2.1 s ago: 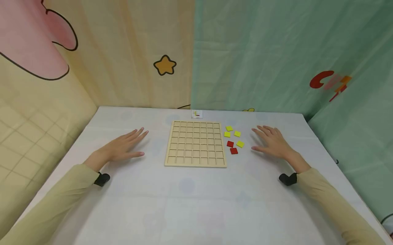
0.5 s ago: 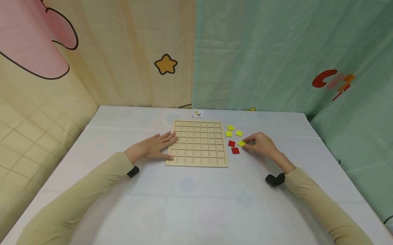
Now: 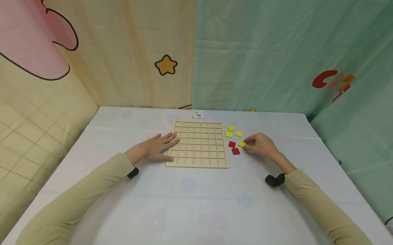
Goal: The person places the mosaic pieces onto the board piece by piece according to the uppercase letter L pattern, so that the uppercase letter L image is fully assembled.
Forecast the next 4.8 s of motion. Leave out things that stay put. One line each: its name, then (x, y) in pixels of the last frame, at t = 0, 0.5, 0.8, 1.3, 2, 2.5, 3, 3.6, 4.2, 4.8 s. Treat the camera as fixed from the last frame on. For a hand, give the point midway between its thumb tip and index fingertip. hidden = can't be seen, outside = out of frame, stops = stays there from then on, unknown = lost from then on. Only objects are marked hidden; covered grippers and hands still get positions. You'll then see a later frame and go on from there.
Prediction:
yellow square tile: (243, 144) (239, 140) (233, 137) (219, 132) (201, 128) (191, 127) stops
right hand: (243, 146) (240, 141) (233, 138) (220, 133) (201, 129) (190, 128) (190, 129) (190, 129) (201, 125) (228, 123)

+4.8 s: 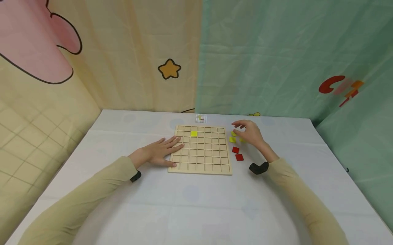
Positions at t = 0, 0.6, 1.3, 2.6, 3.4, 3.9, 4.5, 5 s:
yellow square tile: (243, 139) (243, 139) (243, 139) (217, 132) (196, 135) (194, 138) stops
right hand: (232, 128) (243, 138) (244, 140) (217, 133) (196, 136) (193, 139) stops

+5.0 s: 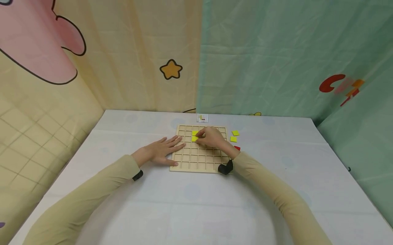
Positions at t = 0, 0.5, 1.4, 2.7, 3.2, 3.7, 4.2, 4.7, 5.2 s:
yellow square tile: (233, 139) (233, 139) (233, 139) (232, 139) (217, 137) (200, 140) (195, 144) stops
right hand: (194, 139) (195, 138) (231, 136) (232, 141) (217, 139) (200, 141) (194, 145) (198, 143) (226, 138)

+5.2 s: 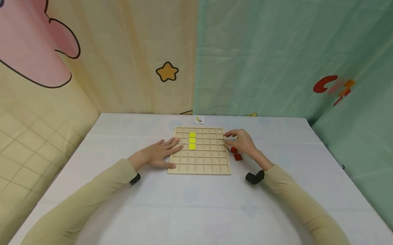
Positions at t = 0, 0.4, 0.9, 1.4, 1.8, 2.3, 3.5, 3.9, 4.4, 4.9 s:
yellow square tile: (232, 134) (232, 134) (232, 135) (232, 137) (232, 137) (222, 141) (192, 152) stops
right hand: (223, 139) (232, 135) (232, 134) (233, 137) (233, 138) (222, 142) (192, 153) (192, 153) (202, 148) (222, 142)

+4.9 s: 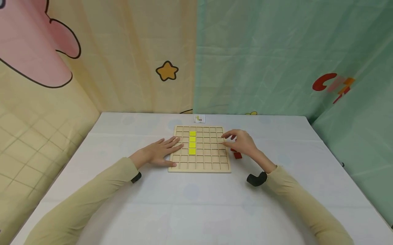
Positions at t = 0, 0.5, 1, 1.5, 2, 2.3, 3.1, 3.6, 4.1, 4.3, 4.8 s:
red square tile: (233, 150) (233, 150) (234, 147) (233, 146) (231, 144) (225, 142) (202, 147) (200, 151) stops
right hand: (222, 141) (233, 146) (234, 147) (233, 148) (231, 146) (224, 145) (201, 149) (198, 152) (202, 150) (210, 148) (229, 146)

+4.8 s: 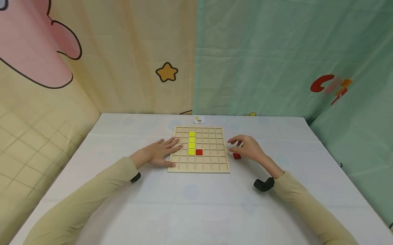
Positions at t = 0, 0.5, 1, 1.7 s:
right hand: (228, 147) (237, 154) (237, 158) (238, 158)

